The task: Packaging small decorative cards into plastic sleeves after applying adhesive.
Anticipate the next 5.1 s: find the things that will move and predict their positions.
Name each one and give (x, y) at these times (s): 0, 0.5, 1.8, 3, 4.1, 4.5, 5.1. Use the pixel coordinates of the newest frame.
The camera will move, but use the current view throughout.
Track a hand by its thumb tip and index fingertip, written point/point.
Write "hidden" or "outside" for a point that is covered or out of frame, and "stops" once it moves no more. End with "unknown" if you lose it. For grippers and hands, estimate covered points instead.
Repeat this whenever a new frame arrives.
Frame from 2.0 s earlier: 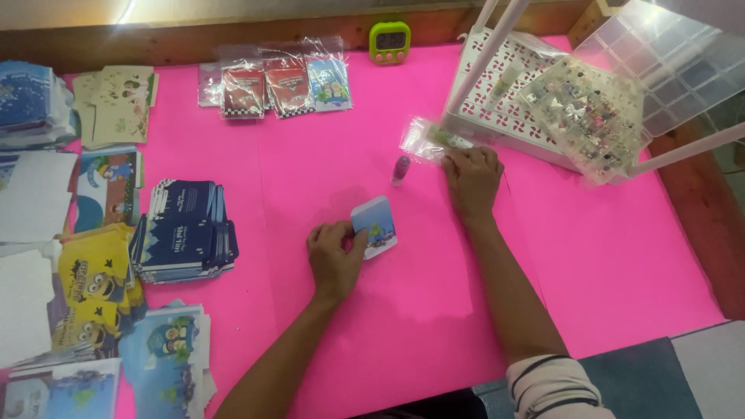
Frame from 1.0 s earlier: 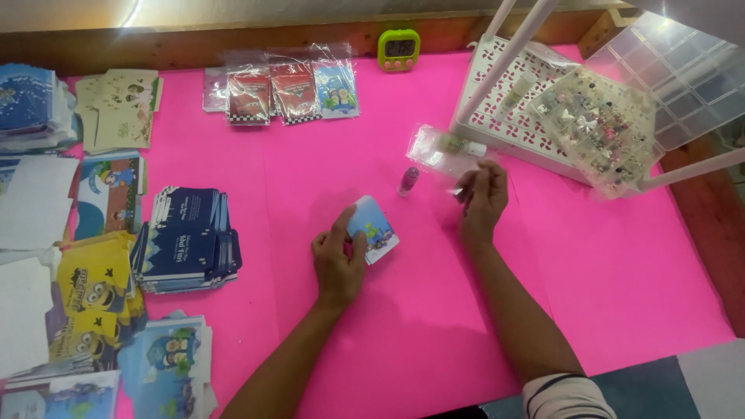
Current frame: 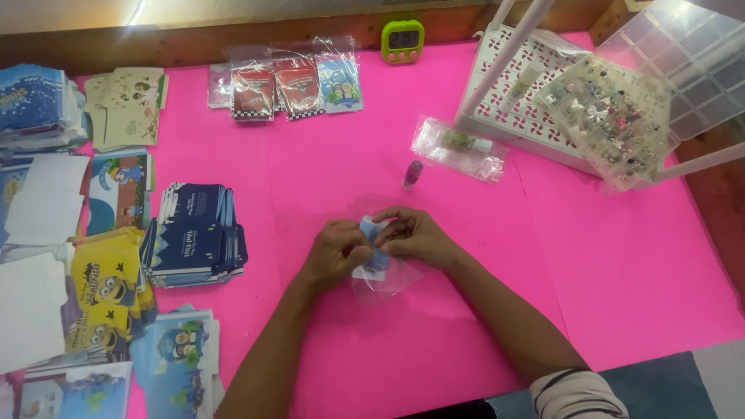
light blue cartoon card envelope: (372, 248) (357, 222) (340, 198) (343, 198) (338, 198) (331, 200) (340, 225)
clear plastic sleeve: (384, 265) (385, 224) (388, 239) (369, 228) (378, 237) (384, 243) (394, 254)
left hand: (372, 247)/(366, 254) (357, 227)/(353, 233) (330, 217)/(315, 186) (370, 229)/(351, 210) (328, 215)/(305, 184) (326, 217)/(295, 186) (340, 224)/(324, 226)
right hand: (382, 251)/(374, 219) (398, 221)/(393, 185) (398, 223)/(390, 211) (383, 228)/(379, 208) (375, 231)/(378, 228) (381, 237)/(380, 227) (389, 243)/(380, 232)

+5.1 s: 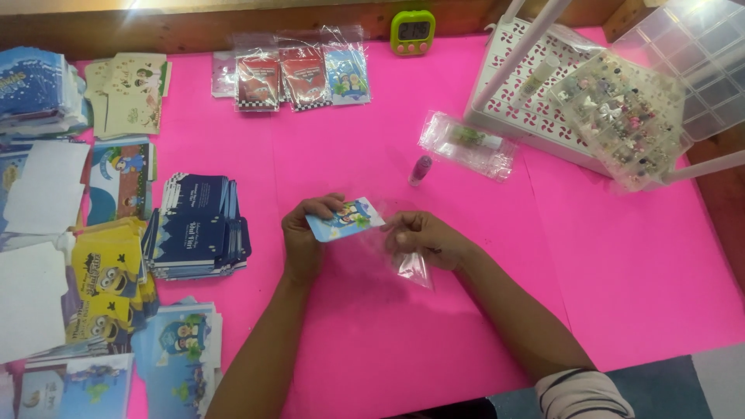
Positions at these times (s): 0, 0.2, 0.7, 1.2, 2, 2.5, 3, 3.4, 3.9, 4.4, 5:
light blue cartoon card envelope: (346, 220) (349, 226) (352, 231) (350, 227) (352, 232) (361, 223) (364, 226) (367, 229) (378, 219) (384, 222) (389, 229)
left hand: (345, 219)/(330, 220) (350, 225)/(334, 227) (352, 227)/(338, 231) (348, 225)/(334, 227) (352, 230)/(341, 233) (332, 212)/(345, 194) (344, 217)/(349, 190) (352, 217)/(349, 185) (348, 211)/(343, 187) (353, 216)/(354, 204) (356, 219)/(363, 211)
right hand: (395, 239)/(386, 228) (395, 239)/(385, 231) (393, 242)/(387, 239) (391, 245)/(393, 247) (394, 246)/(389, 251) (390, 235)/(387, 235) (387, 228)/(384, 232) (390, 230)/(385, 232) (388, 237)/(384, 227) (387, 232)/(384, 220) (388, 230)/(387, 220)

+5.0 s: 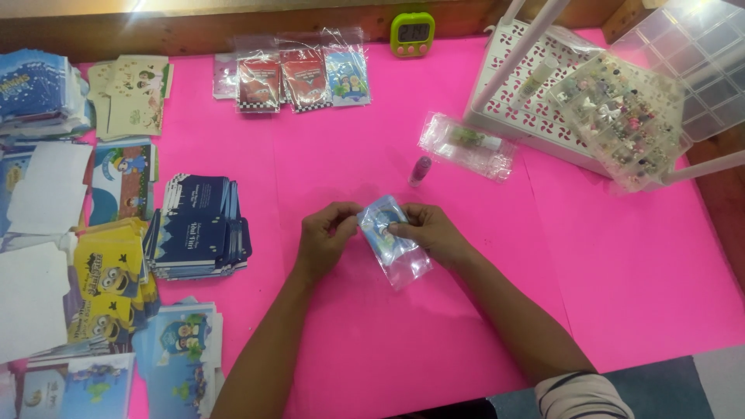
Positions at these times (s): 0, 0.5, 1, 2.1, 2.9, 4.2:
light blue cartoon card envelope: (388, 229) (394, 238) (394, 239) (399, 244) stops
left hand: (355, 219)/(362, 212) (370, 228)/(367, 210) (374, 233)/(371, 218) (377, 233)/(373, 220) (372, 228)/(371, 215) (385, 231)/(382, 220)
right hand: (387, 231)/(386, 220) (388, 231)/(388, 220) (389, 230)/(391, 221) (386, 230)/(387, 216) (395, 229)/(390, 210) (403, 234)/(387, 210)

